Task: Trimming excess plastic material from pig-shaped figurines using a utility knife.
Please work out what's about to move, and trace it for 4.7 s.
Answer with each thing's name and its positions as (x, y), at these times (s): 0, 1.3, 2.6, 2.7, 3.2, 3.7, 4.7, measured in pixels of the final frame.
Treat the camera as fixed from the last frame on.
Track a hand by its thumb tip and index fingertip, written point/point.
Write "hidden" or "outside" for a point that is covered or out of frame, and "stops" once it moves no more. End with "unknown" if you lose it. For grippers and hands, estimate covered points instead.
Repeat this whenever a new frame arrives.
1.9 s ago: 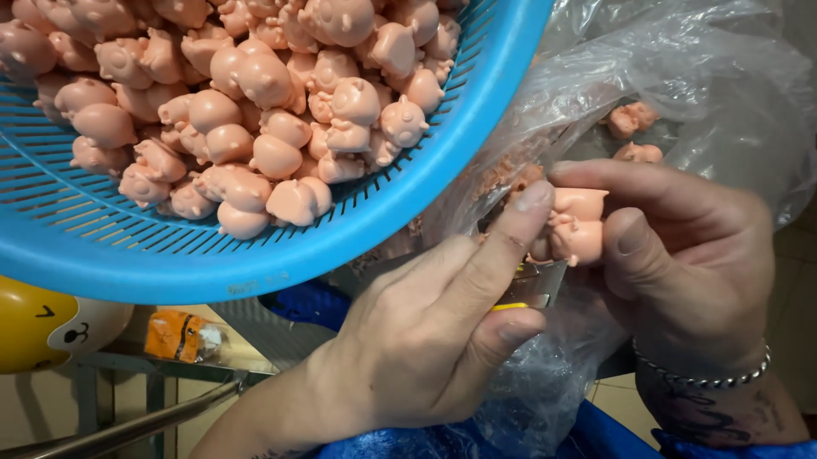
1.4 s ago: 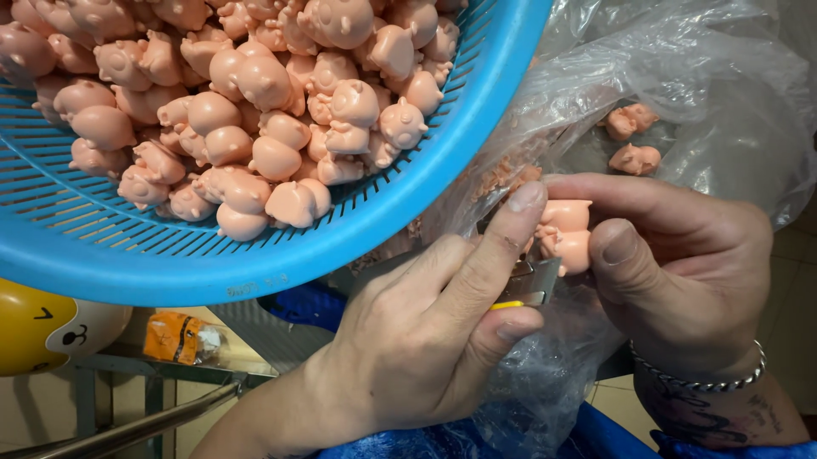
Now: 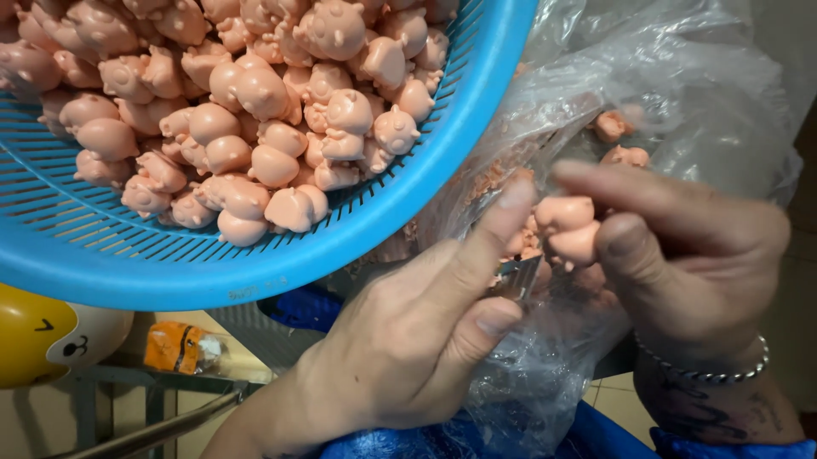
pink pig figurine: (567, 231) (426, 81) stops
right hand: (599, 235)/(579, 169) (574, 260)/(527, 195) (574, 239)/(536, 166) (576, 250)/(545, 173) (571, 260)/(549, 187) (566, 261)/(554, 187) (564, 260)/(548, 183)

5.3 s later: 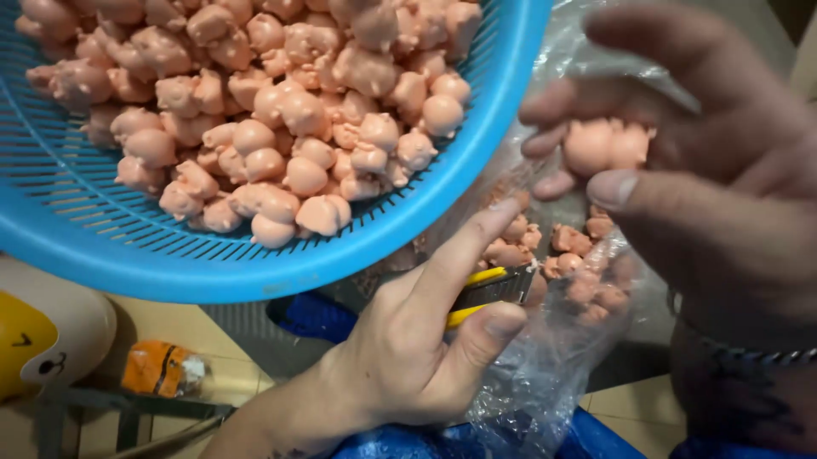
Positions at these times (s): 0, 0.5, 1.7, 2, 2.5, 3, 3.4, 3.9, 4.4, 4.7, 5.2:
yellow utility knife: (488, 292) (492, 278) (510, 273) (505, 264) (513, 282) (517, 283) (517, 282) (515, 282) (513, 278) (508, 277) (496, 272)
pink pig figurine: (606, 147) (549, 227) (555, 248) (553, 245) (557, 247) (557, 245) (555, 248) (554, 253) (552, 244) (547, 244) (553, 234)
left hand: (514, 315)/(499, 207) (510, 303)/(502, 212) (520, 300)/(519, 214) (517, 288)/(510, 208) (536, 312)/(519, 207) (537, 313)/(520, 213) (532, 307)/(519, 214) (531, 311)/(520, 212) (527, 306)/(528, 208) (524, 308)/(523, 212) (514, 303)/(512, 211)
right hand: (612, 198)/(598, 21) (551, 268)/(549, 190) (543, 277)/(556, 223) (559, 274)/(564, 200) (575, 288)/(552, 208) (574, 278)/(551, 204) (572, 287)/(549, 207) (574, 290)/(555, 204) (569, 283)/(554, 196) (569, 282)/(553, 197) (572, 271)/(558, 183)

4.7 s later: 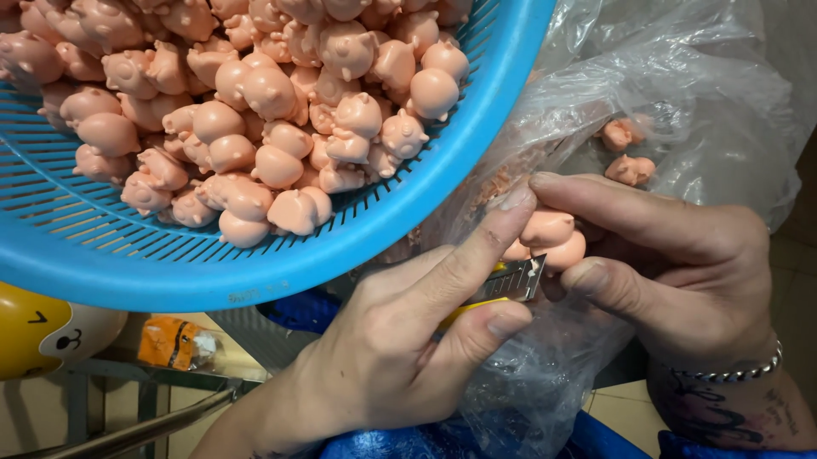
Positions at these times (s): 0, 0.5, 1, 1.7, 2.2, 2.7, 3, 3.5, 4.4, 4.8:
yellow utility knife: (502, 284) (488, 278) (453, 328) (473, 278) (500, 303) (512, 289) (529, 291) (528, 298) (522, 289) (528, 298)
pink pig figurine: hidden hidden hidden (570, 227) (542, 226) (562, 245) (568, 260) (570, 269) (569, 234) (567, 256)
pink pig figurine: hidden hidden hidden hidden (596, 221) (645, 263) (650, 289) (658, 299) (646, 250) (652, 255)
left hand: (520, 320)/(520, 209) (508, 313)/(507, 208) (493, 357)/(488, 236) (502, 301)/(448, 195) (525, 331)/(510, 225) (539, 320)/(529, 213) (547, 323)/(545, 225) (540, 326)/(547, 245) (545, 318)/(541, 224) (551, 330)/(546, 226)
right hand: (575, 282)/(559, 187) (579, 272)/(564, 171) (598, 302)/(556, 230) (540, 247)/(532, 204) (587, 232)/(538, 199) (567, 293)/(563, 219) (567, 306)/(577, 240) (566, 318)/(572, 244) (608, 251)/(570, 197) (612, 257)/(568, 220)

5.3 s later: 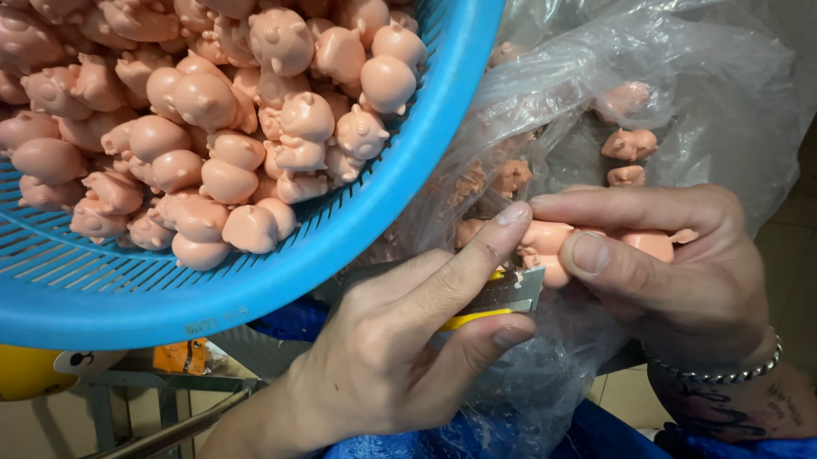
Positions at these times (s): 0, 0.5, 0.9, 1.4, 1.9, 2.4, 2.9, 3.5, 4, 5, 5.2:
yellow utility knife: (499, 296) (495, 303) (513, 310) (492, 312) (505, 304) (491, 304) (509, 338) (501, 419) (457, 384) (442, 301) (451, 301)
pink pig figurine: (545, 251) (546, 256) (554, 267) (560, 246) (553, 251) (557, 249) (571, 202) (375, 86) (333, 150) stops
pink pig figurine: hidden hidden hidden hidden hidden hidden hidden (437, 63) (552, 189) (515, 232) (534, 211)
pink pig figurine: (647, 246) (660, 263) (664, 263) (660, 235) (658, 250) (663, 251) (675, 206) (552, 66) (625, 163) (581, 245) (588, 235)
left hand: (520, 333)/(516, 223) (518, 341)/(523, 229) (516, 341)/(528, 235) (511, 350)/(507, 227) (518, 340)/(517, 226) (510, 340)/(506, 230) (518, 359)/(532, 270) (525, 455)/(544, 360) (495, 422)/(495, 297) (466, 338)/(460, 209) (475, 335)/(455, 208)
right hand: (588, 256)/(551, 208) (575, 280)/(553, 233) (583, 284)/(557, 236) (608, 245)/(570, 195) (585, 268)/(564, 218) (594, 259)/(569, 206) (607, 202)/(585, 158) (403, 140)/(369, 13) (597, 207)/(512, 146) (535, 283)/(517, 206) (544, 269)/(541, 197)

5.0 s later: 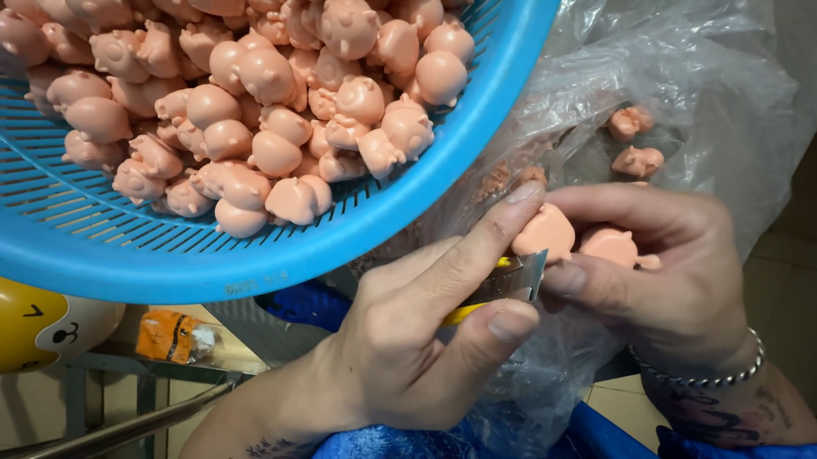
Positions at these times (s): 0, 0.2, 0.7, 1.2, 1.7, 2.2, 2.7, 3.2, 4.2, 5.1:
yellow utility knife: (498, 286) (506, 286) (507, 281) (513, 287) (520, 291) (522, 293) (514, 300) (521, 302) (504, 298) (488, 340)
pink pig figurine: (544, 233) (562, 215) (561, 238) (560, 270) (568, 238) (569, 251) (569, 260) (566, 267) (559, 257) (393, 51)
pink pig figurine: (609, 249) (615, 241) (611, 254) (611, 281) (653, 264) (658, 275) (670, 295) (673, 305) (663, 288) (659, 127)
pink pig figurine: hidden hidden hidden hidden (601, 311) (599, 318) (597, 320) hidden hidden (671, 217)
left hand: (523, 321)/(517, 202) (528, 319)/(513, 200) (530, 309)/(513, 199) (520, 314)/(522, 221) (541, 325)/(527, 206) (538, 325)/(530, 216) (535, 331)/(541, 224) (538, 338)/(540, 225) (524, 332)/(522, 224) (526, 379)/(529, 247)
right hand: (561, 282)/(548, 208) (569, 270)/(570, 202) (560, 286)/(565, 212) (554, 299)/(560, 240) (609, 244)/(565, 188) (608, 255)/(561, 201) (609, 272)/(587, 205) (596, 291)/(571, 221) (589, 272)/(568, 213) (716, 57)/(602, 104)

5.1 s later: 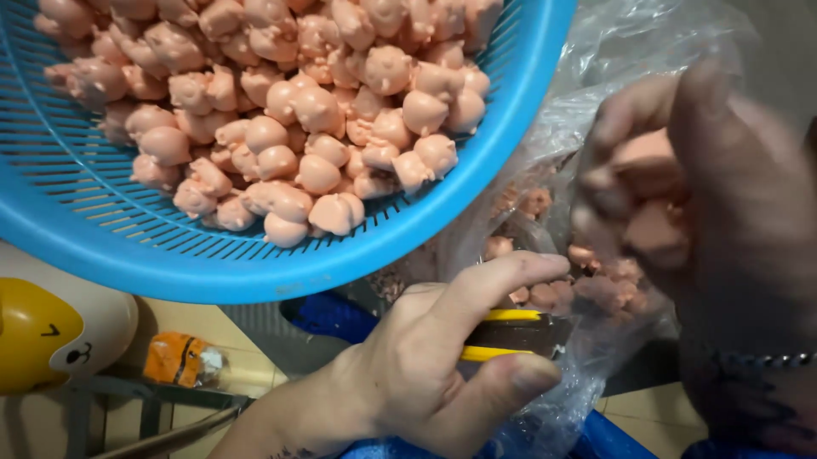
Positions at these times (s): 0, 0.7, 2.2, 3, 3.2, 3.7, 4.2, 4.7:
yellow utility knife: (511, 335) (514, 284) (507, 280) (525, 291) (523, 292) (525, 288) (496, 331) (500, 330)
pink pig figurine: (646, 163) (569, 252) (567, 244) (564, 261) (564, 262) (563, 264) (511, 88) hidden
pink pig figurine: (659, 235) hidden (603, 317) (603, 319) (605, 318) (599, 318) (617, 218) (581, 240)
left hand: (544, 367)/(543, 258) (532, 308)/(524, 215) (527, 306)/(509, 208) (541, 320)/(528, 219) (539, 323)/(527, 220) (532, 318)/(532, 221) (525, 361)/(521, 232) (531, 366)/(532, 243)
right hand: (685, 113)/(600, 143) (570, 298)/(574, 207) (584, 261)/(580, 185) (601, 268)/(572, 216) (598, 265)/(571, 216) (595, 277)/(571, 223) (630, 126)/(576, 76) (619, 212)/(544, 194)

